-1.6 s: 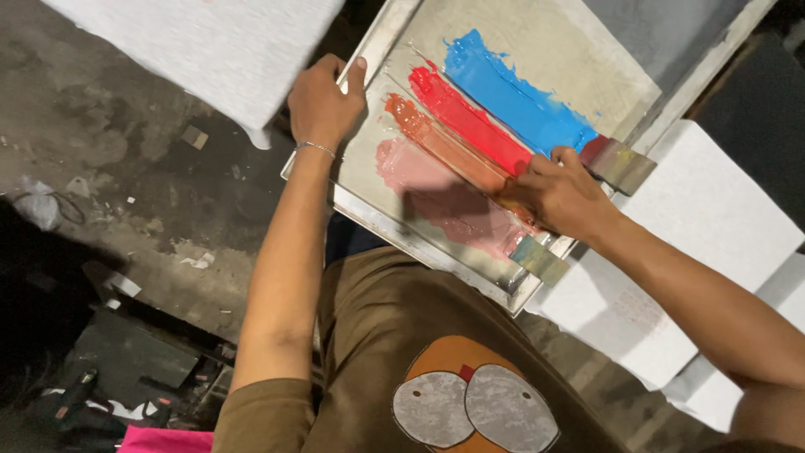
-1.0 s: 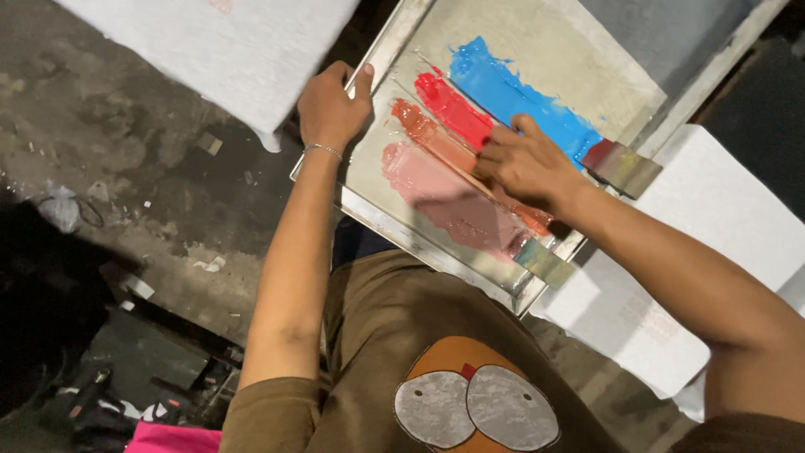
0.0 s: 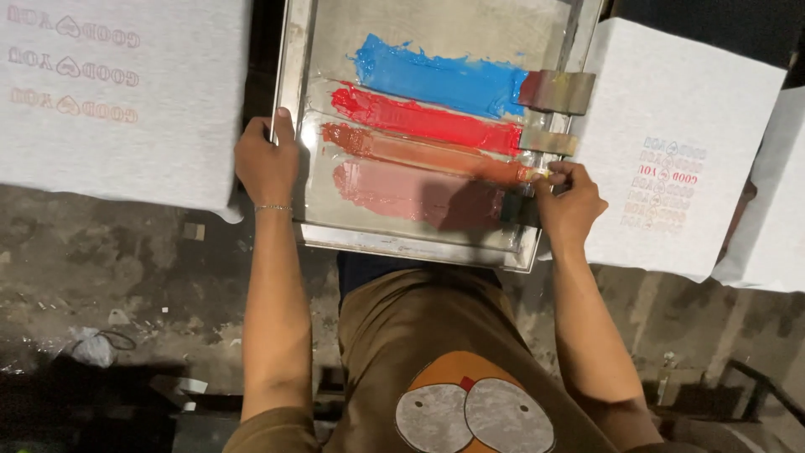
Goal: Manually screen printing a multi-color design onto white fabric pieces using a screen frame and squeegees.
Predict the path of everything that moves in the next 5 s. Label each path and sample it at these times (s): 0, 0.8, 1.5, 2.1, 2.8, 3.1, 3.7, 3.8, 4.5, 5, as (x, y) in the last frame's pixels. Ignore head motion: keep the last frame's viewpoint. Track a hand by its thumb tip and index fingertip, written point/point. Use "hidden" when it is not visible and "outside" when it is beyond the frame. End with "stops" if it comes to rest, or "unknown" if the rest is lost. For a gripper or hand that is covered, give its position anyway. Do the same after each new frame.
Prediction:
aluminium screen printing frame: (434, 107) (439, 85) (411, 75) (410, 73) (413, 78) (412, 75) (460, 34) (462, 37) (456, 17) (440, 13)
small yellow squeegee: (541, 175) (544, 154) stops
squeegee with green blade: (522, 210) (452, 201) (380, 185) (444, 202) (405, 192) (458, 189) (536, 200) (546, 201) (542, 191) (515, 182)
left hand: (279, 111)/(282, 132) (275, 105)/(276, 126) (255, 100)/(254, 129) (250, 101)/(253, 130) (250, 100)/(250, 132) (257, 94)/(261, 120) (292, 105)/(290, 129) (291, 105)/(289, 129) (275, 89)/(274, 111) (261, 82)/(246, 103)
right hand: (537, 180)/(551, 173) (441, 208)/(443, 188) (387, 185)/(375, 180) (455, 199)/(426, 193) (440, 177)/(407, 195) (496, 183)/(451, 189) (536, 202)/(544, 195) (547, 202)/(546, 201) (544, 190)/(547, 191) (517, 181)/(526, 179)

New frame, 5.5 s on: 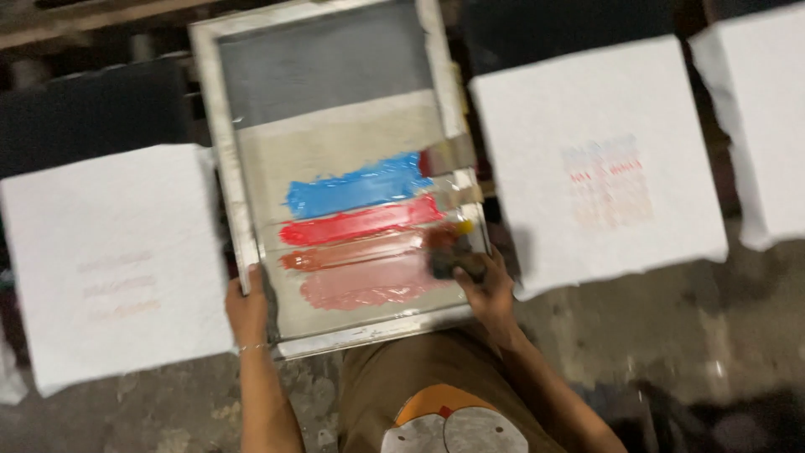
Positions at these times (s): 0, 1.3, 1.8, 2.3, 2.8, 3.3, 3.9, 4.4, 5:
aluminium screen printing frame: (350, 170) (258, 240) (253, 239) (266, 243) (279, 245) (290, 235) (299, 237) (299, 240) (275, 252)
small yellow squeegee: (460, 229) (460, 229) (460, 229) (460, 229) (460, 229) (460, 229) (460, 229) (358, 291) (318, 298)
squeegee with green blade: (457, 264) (274, 335) (239, 341) (292, 323) (328, 317) (396, 313) (388, 302) stops
left hand: (253, 267)/(253, 279) (170, 302)/(177, 316) (169, 304)/(178, 319) (170, 302)/(179, 316) (170, 308)/(178, 323) (179, 308)/(186, 321) (179, 307)/(190, 321) (178, 308)/(187, 319) (164, 313)/(174, 324)
right hand: (455, 267)/(464, 260) (277, 340)/(263, 338) (242, 346)/(233, 340) (297, 319)/(288, 319) (337, 319)/(313, 322) (392, 313)/(408, 296) (398, 285)/(421, 275) (388, 278)/(394, 279) (357, 284)/(363, 283)

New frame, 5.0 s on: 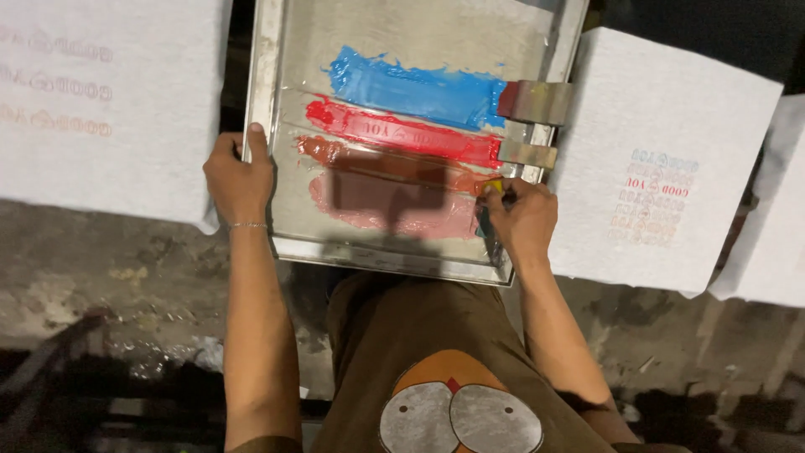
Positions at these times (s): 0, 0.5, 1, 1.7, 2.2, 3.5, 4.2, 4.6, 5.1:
aluminium screen printing frame: (409, 113) (422, 73) (410, 62) (409, 78) (409, 79) (415, 73) (412, 81) (419, 107) (407, 132)
small yellow squeegee: (494, 187) (328, 159) (325, 148) (395, 179) (364, 164) (393, 168) (406, 167) (470, 167) (509, 193)
left hand: (255, 126)/(253, 145) (262, 111)/(265, 132) (268, 100)/(265, 125) (257, 108)/(258, 131) (257, 106)/(256, 132) (262, 104)/(263, 126) (260, 108)/(259, 136) (250, 124)/(251, 142) (242, 146)/(250, 165)
right hand: (488, 190)/(495, 192) (345, 161)/(342, 154) (353, 136)/(346, 140) (425, 167)/(415, 165) (393, 158)/(397, 152) (423, 160)/(418, 158) (439, 143)/(436, 147) (488, 180)/(483, 171) (511, 209)/(529, 208)

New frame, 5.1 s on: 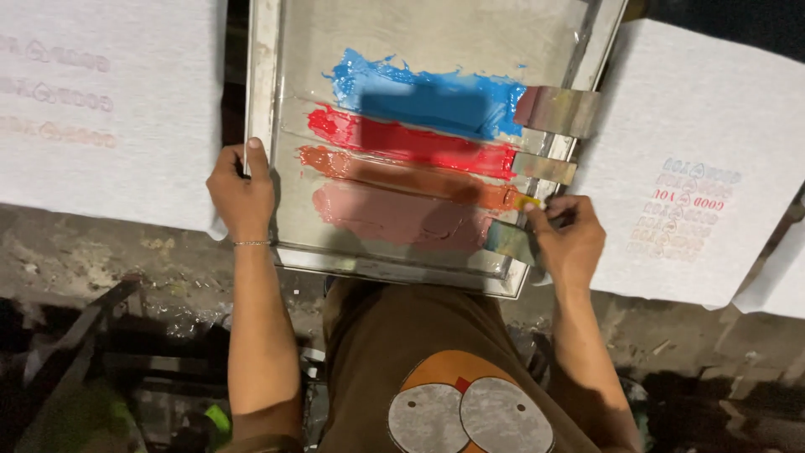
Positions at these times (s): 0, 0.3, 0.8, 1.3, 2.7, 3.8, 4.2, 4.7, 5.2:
aluminium screen printing frame: (421, 120) (424, 111) (436, 102) (432, 66) (426, 69) (441, 79) (424, 96) (435, 84) (444, 63)
wide squeegee with red blade: (558, 111) (558, 111) (558, 111) (558, 111) (558, 111) (558, 111) (558, 111) (551, 86) (357, 80)
narrow beige wooden squeegee: (545, 167) (539, 169) (488, 148) (378, 122) (335, 140) (525, 132) (550, 153) (533, 163) (533, 163)
left hand: (245, 141)/(255, 159) (248, 142)/(257, 160) (263, 137)/(266, 155) (281, 123)/(286, 137) (274, 111)/(275, 134) (264, 109)/(267, 128) (253, 118)/(258, 137) (262, 128)/(265, 145) (288, 128)/(286, 145)
right hand: (532, 207)/(552, 206) (535, 176)/(577, 165) (499, 149)/(514, 144) (424, 107)/(432, 104) (424, 101)/(377, 111) (531, 136)/(533, 114) (537, 153)/(566, 144) (560, 81)/(581, 88) (431, 67)/(410, 63)

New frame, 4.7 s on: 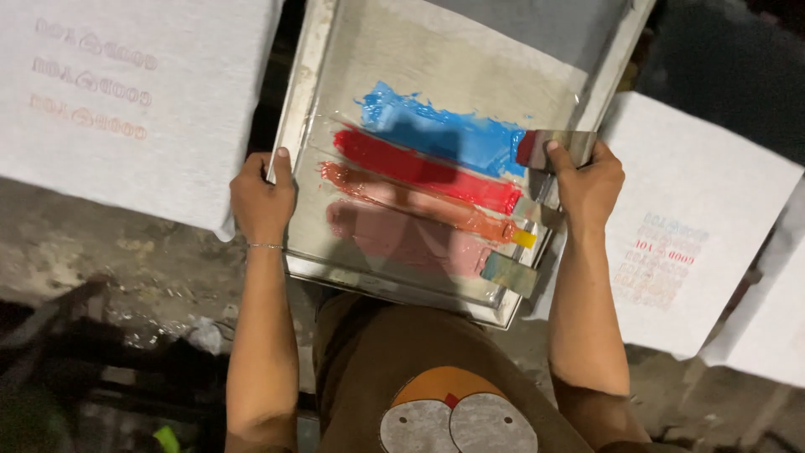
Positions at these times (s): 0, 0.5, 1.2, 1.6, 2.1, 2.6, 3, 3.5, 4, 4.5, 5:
aluminium screen printing frame: (447, 132) (460, 116) (455, 116) (453, 128) (453, 114) (449, 121) (453, 123) (457, 116) (459, 112) (463, 111) (459, 70)
wide squeegee with red blade: (555, 150) (395, 125) (422, 146) (479, 156) (398, 133) (407, 138) (466, 150) (489, 144) (380, 122) (459, 140) (551, 90)
left hand: (281, 152)/(280, 168) (307, 155)/(300, 170) (299, 147)/(297, 169) (287, 144)/(280, 179) (295, 152)/(296, 156) (286, 150)/(281, 181) (285, 145)/(284, 171) (292, 145)/(289, 163) (282, 144)/(281, 176) (290, 138)/(288, 158) (279, 106)/(277, 124)
right hand: (558, 144)/(575, 152) (449, 119)/(431, 113) (470, 119)/(443, 135) (532, 144)/(497, 156) (453, 117)/(416, 124) (431, 124)/(429, 134) (501, 131)/(480, 143) (523, 142)/(514, 132) (398, 112)/(401, 118) (478, 131)/(474, 136) (545, 88)/(560, 70)

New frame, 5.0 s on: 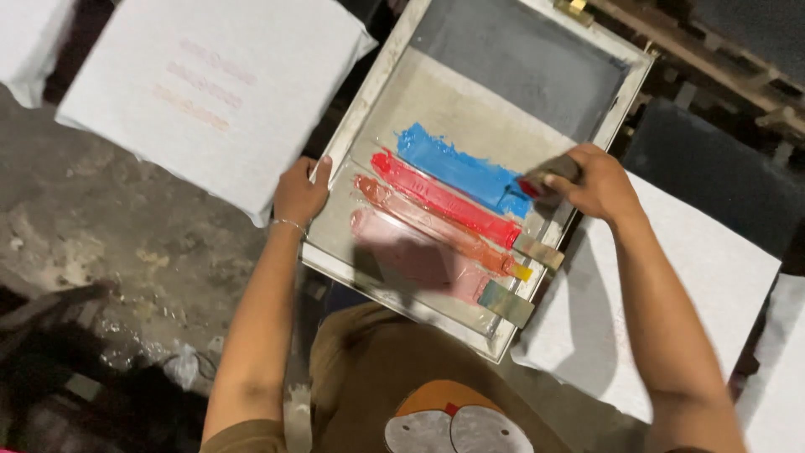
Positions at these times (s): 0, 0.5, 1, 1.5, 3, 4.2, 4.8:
aluminium screen printing frame: (478, 157) (487, 163) (477, 156) (465, 149) (396, 160) (384, 187) (389, 180)
wide squeegee with red blade: (550, 177) (580, 186) (581, 189) (559, 174) (373, 158) (436, 222) (352, 179)
left hand: (329, 158)/(322, 173) (339, 150)/(335, 168) (313, 178)/(316, 180) (318, 142)/(307, 161) (296, 166)/(296, 151) (271, 149)/(263, 133) (290, 157)/(274, 129)
right hand: (547, 182)/(560, 171) (591, 182)/(595, 183) (589, 186)/(594, 187) (569, 167)/(575, 166) (389, 163)/(373, 155) (453, 216)/(426, 223) (366, 172)/(349, 175)

